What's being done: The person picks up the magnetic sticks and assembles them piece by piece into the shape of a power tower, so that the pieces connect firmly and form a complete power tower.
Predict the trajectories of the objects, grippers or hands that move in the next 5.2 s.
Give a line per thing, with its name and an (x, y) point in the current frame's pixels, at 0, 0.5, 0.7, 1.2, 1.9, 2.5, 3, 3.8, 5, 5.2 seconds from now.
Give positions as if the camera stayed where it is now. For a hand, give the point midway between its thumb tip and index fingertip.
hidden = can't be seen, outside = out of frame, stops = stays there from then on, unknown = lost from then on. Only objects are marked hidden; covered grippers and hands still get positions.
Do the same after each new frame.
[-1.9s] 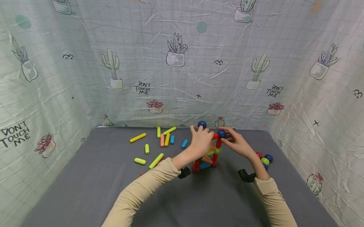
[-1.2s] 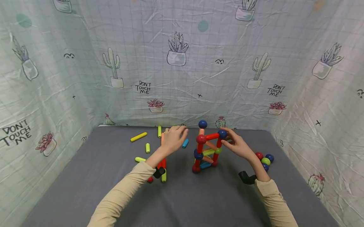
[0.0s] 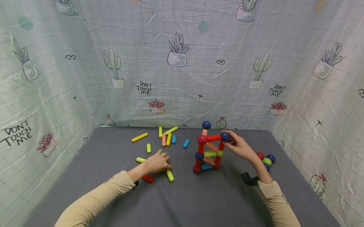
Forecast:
short red magnetic stick: (167, 161) (170, 159) (179, 144) (213, 124) (216, 129) stops
short blue magnetic stick: (186, 143) (186, 143) (186, 143) (186, 143) (186, 143) (186, 143) (186, 143) (186, 145) (203, 132) (203, 132)
left hand: (167, 169) (169, 159) (178, 146) (213, 127) (217, 131) (215, 133) (193, 130) (186, 150) (204, 132) (204, 130)

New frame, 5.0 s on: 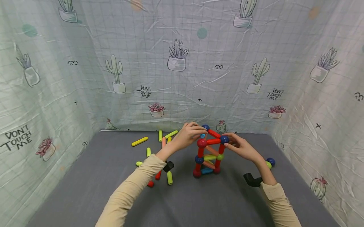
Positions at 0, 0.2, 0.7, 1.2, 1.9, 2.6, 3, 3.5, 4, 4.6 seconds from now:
short lime-green magnetic stick: (169, 178) (169, 178) (169, 178) (169, 178) (169, 178) (169, 178) (170, 177) (178, 164) (195, 123) (207, 115)
left hand: (203, 135) (203, 133) (204, 137) (205, 139) (204, 140) (180, 156) (170, 181) (177, 164) (195, 125) (207, 116)

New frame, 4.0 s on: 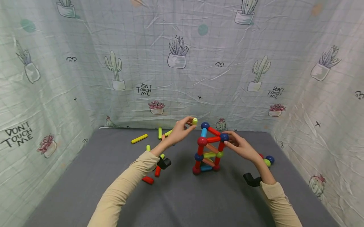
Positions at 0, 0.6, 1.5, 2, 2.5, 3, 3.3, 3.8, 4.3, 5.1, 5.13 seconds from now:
short lime-green magnetic stick: (195, 122) (207, 114) (208, 117) stops
short red magnetic stick: (158, 172) (158, 172) (158, 172) (158, 173) (177, 150) (204, 129) (204, 130) stops
short red magnetic stick: (148, 180) (148, 180) (148, 180) (148, 180) (148, 180) (148, 180) (148, 180) (148, 180) (149, 181) (168, 156) (170, 153)
left hand: (195, 123) (207, 114) (172, 158) (159, 171) (178, 154) (205, 131) (204, 132) (172, 162) (150, 182) (168, 160) (171, 157)

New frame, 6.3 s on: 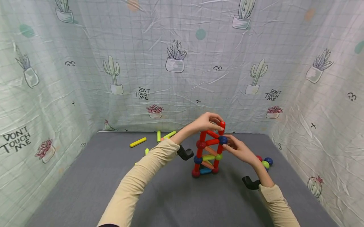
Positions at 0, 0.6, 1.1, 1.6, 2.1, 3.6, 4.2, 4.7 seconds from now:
red magnetic ball: (259, 158) (259, 158) (259, 158) (259, 158) (256, 159) (209, 111) stops
left hand: (223, 127) (224, 129) (207, 131) (203, 139) stops
right hand: (222, 142) (221, 142) (224, 144) (251, 147) (252, 158) (208, 111) (245, 146) (258, 171)

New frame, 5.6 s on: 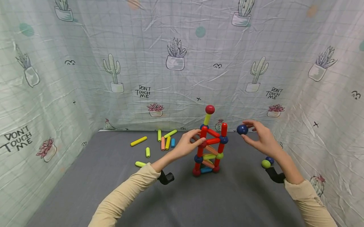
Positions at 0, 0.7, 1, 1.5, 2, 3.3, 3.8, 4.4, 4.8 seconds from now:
dark blue magnetic ball: (242, 130) (207, 123) stops
lime-green magnetic ball: (266, 164) (266, 164) (266, 164) (266, 164) (262, 159) (228, 119) stops
long lime-green magnetic stick: hidden hidden hidden hidden hidden hidden (158, 165) (161, 161) (185, 134)
left hand: (204, 136) (203, 136) (203, 136) (204, 136) (203, 136) (193, 137) (167, 154) (162, 162) (185, 131)
right hand: (242, 131) (210, 123) (242, 126) (263, 163) (261, 159) (223, 128) stops

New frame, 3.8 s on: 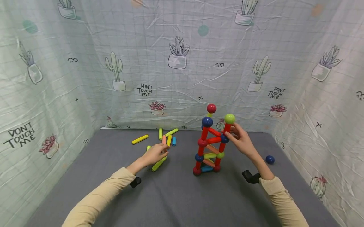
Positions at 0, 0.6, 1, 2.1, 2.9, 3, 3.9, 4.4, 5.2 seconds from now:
long lime-green magnetic stick: (159, 163) (163, 160) (187, 133) (206, 123) (207, 124) (206, 124) (209, 117) stops
left hand: (168, 153) (163, 161) (186, 130) (206, 108) (207, 110) (204, 111) (150, 146) (162, 145) (163, 149)

